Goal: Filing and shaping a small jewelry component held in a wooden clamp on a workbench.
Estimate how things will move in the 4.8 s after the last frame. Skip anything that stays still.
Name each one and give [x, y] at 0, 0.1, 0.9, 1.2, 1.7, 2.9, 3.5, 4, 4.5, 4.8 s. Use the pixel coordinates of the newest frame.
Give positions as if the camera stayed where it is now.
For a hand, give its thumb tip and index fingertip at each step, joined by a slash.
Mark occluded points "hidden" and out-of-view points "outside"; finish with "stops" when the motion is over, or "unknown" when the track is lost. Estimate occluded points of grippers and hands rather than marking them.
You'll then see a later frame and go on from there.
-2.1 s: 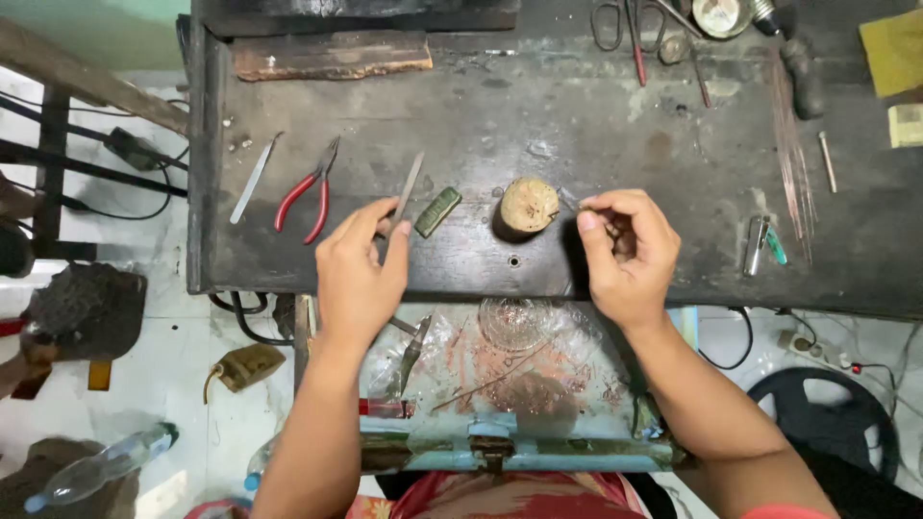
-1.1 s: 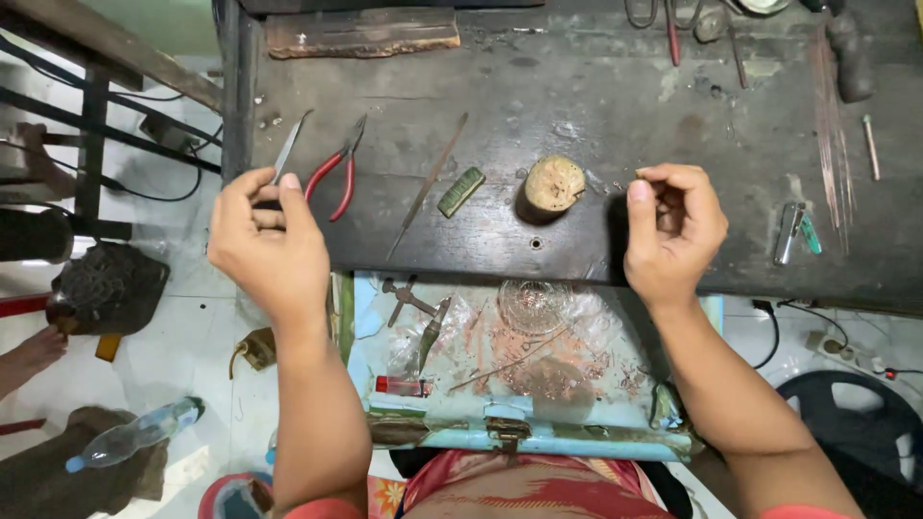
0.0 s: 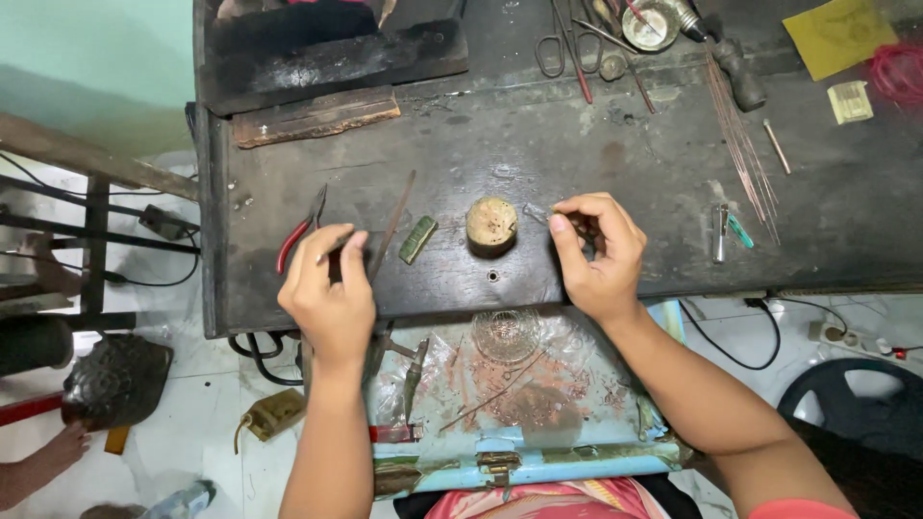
silver tweezers: [329, 251] [358, 255] [442, 225] [450, 220] [446, 227] [458, 199] [416, 231] [421, 301] [354, 290] [311, 237]
left hand: [361, 230]/[356, 231] [388, 241]/[386, 243] [456, 224]/[458, 220] [470, 218]/[468, 225] [463, 219]/[465, 228] [477, 202]/[475, 205] [440, 229]/[443, 227] [441, 297]/[439, 297] [380, 282]/[380, 280] [316, 242]/[315, 242]
right hand: [557, 213]/[559, 211] [556, 214]/[559, 212] [552, 216]/[552, 213] [549, 219]/[549, 215] [547, 219]/[548, 217] [549, 218]/[549, 216] [545, 236]/[547, 236] [491, 297]/[496, 295] stops

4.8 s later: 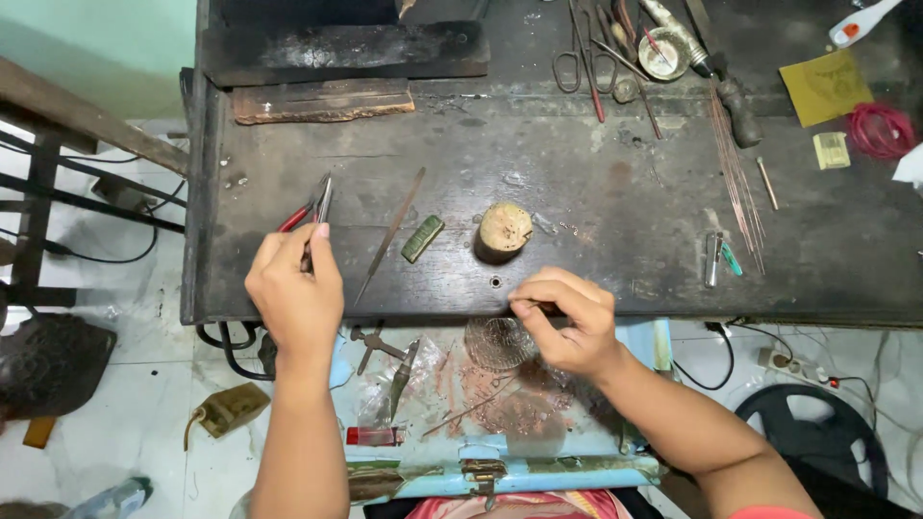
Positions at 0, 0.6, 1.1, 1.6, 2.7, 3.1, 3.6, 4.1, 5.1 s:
flat metal hand file: [391, 235] [394, 234] [383, 213] [424, 229] [463, 268] [476, 269] [479, 274] [481, 284] [485, 278]
tiny metal jewelry piece: hidden hidden hidden hidden [501, 295] [507, 256] stops
left hand: [320, 226]/[319, 226] [382, 262]/[376, 257] [360, 247]/[364, 245] [421, 269]/[416, 252] [494, 295]/[494, 286] [472, 298]/[489, 262] [468, 299]/[473, 263] [468, 315]/[475, 280] [473, 308]/[484, 274]
right hand: [514, 296]/[512, 299] [564, 240]/[542, 243] [581, 223]/[579, 210] [581, 222]/[574, 214] [509, 297]/[509, 290] [520, 260]/[518, 254] [517, 251]/[511, 244] stops

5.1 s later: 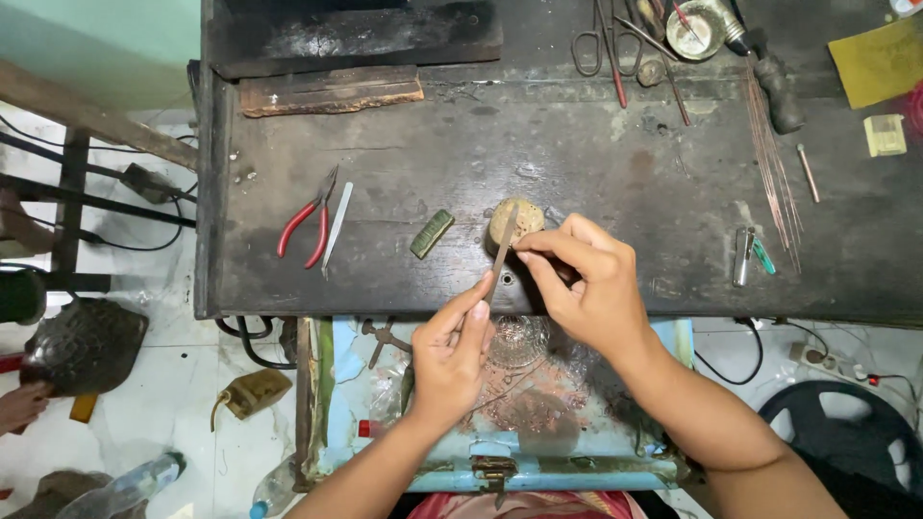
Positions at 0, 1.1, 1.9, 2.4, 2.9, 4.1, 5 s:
flat metal hand file: [493, 278] [498, 258] [497, 265] [494, 277] [491, 259] [493, 240] [512, 325]
tiny metal jewelry piece: [513, 249] [514, 252] [514, 252] [514, 250] [515, 252] [519, 246] [600, 229]
left hand: [482, 308]/[493, 273] [485, 283]/[495, 246] [490, 285]/[501, 253] [485, 301]/[498, 271] [478, 292]/[486, 261] [487, 270]/[491, 239] [519, 344]/[538, 342]
right hand: [524, 250]/[516, 249] [525, 254]/[519, 250] [525, 251]/[517, 250] [525, 249]/[516, 248] [526, 252]/[520, 249] [533, 248]/[523, 250] [612, 234]/[610, 227]

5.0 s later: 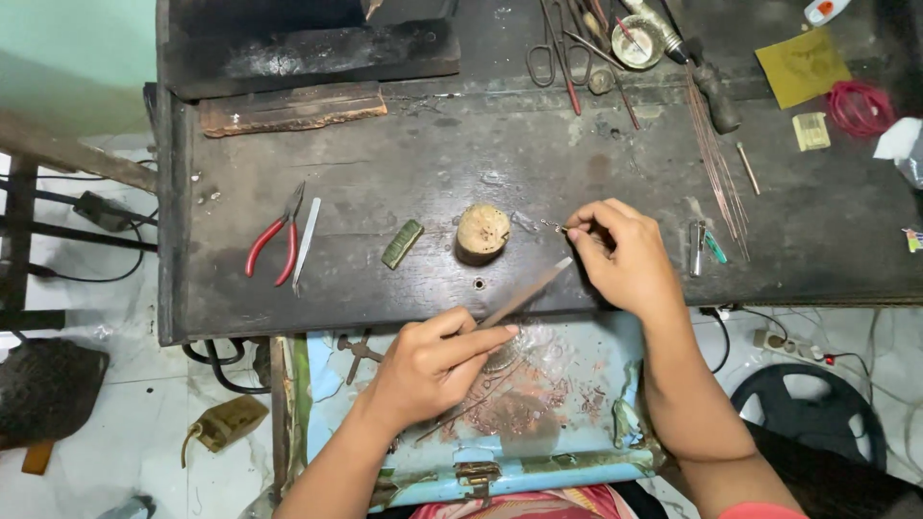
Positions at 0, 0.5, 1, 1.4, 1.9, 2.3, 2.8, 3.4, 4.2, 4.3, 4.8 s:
flat metal hand file: [483, 326] [462, 290] [450, 273] [447, 278] [441, 268] [441, 269] [442, 282] [457, 314] [467, 286] [470, 270] [474, 261]
tiny metal jewelry piece: [562, 229] [557, 229] [522, 266] [482, 307] [480, 305] [480, 306] [487, 259] stops
left hand: [491, 344]/[509, 341] [472, 320]/[488, 305] [471, 309]/[480, 303] [472, 309]/[476, 305] [468, 302]/[476, 298] [471, 303]/[478, 302] [434, 316]/[442, 274] [446, 341]/[455, 307] [455, 317]/[467, 284] [460, 300]/[471, 268] [464, 283]/[476, 250]
right hand: [574, 234]/[572, 227] [572, 239]/[567, 231] [547, 251]/[539, 249] [492, 306]/[488, 305] [492, 306]/[492, 304] [491, 309]/[491, 307] [499, 260]/[493, 256] [500, 257]/[488, 250] stops

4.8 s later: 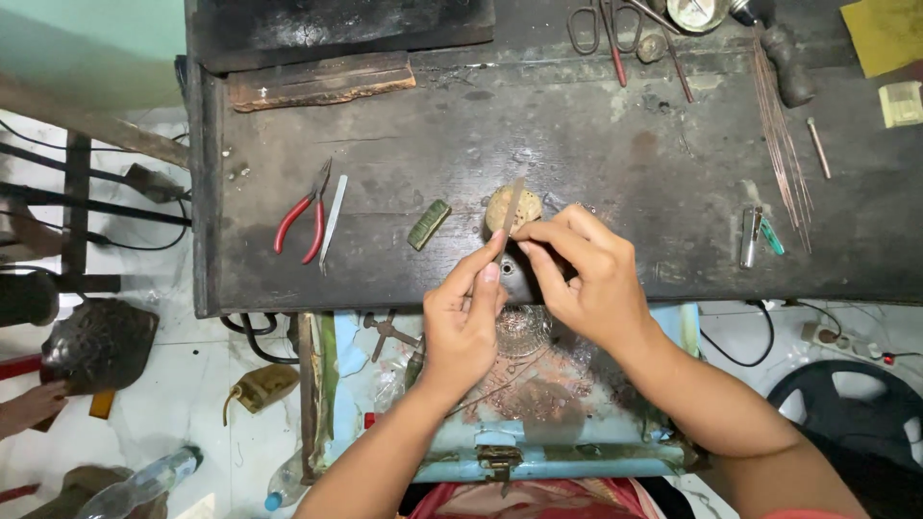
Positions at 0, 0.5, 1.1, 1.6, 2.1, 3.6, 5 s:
flat metal hand file: [502, 247] [499, 254] [490, 257] [496, 243] [493, 252] [532, 294] [476, 257]
tiny metal jewelry piece: [515, 239] [514, 239] [518, 239] [518, 239] [518, 239] [605, 211] [591, 216]
left hand: [490, 269]/[505, 234] [487, 293]/[499, 259] [479, 283]/[491, 248] [483, 280]/[494, 244] [487, 282]/[501, 246] [525, 321]/[545, 318] [498, 296]/[506, 285]
right hand: [525, 239]/[513, 238] [522, 238]/[514, 238] [530, 239]/[525, 240] [528, 240]/[523, 241] [533, 239]/[526, 239] [622, 210]/[614, 203] [604, 225]/[596, 218]

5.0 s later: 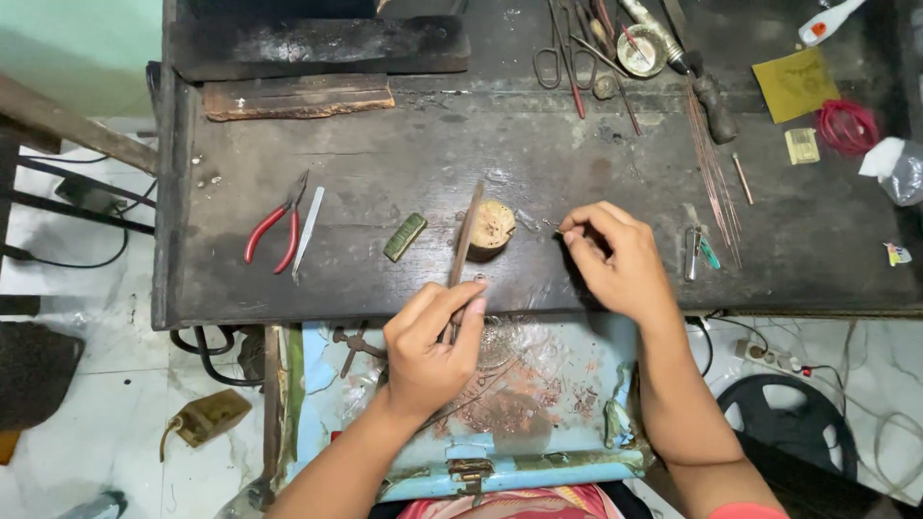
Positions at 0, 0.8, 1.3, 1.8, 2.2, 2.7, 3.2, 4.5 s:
flat metal hand file: [459, 262] [449, 260] [456, 253] [441, 249] [463, 298] [462, 300] [468, 285] [465, 270]
tiny metal jewelry piece: [558, 231] [495, 293] [494, 296] [496, 275] [491, 251] [489, 250] [491, 248] [497, 251]
left hand: [478, 300]/[487, 288] [474, 294]/[483, 293] [482, 292]/[493, 289] [461, 283]/[467, 246] [449, 323]/[460, 294] [448, 329]/[457, 298] [453, 316]/[468, 287] [452, 300]/[465, 264]
right hand: [570, 239]/[563, 233] [507, 294]/[505, 289] [507, 294]/[509, 292] [504, 274]/[503, 268] [500, 255]/[498, 246] [500, 252]/[495, 245] [503, 246]/[492, 247] [506, 260]/[509, 256]

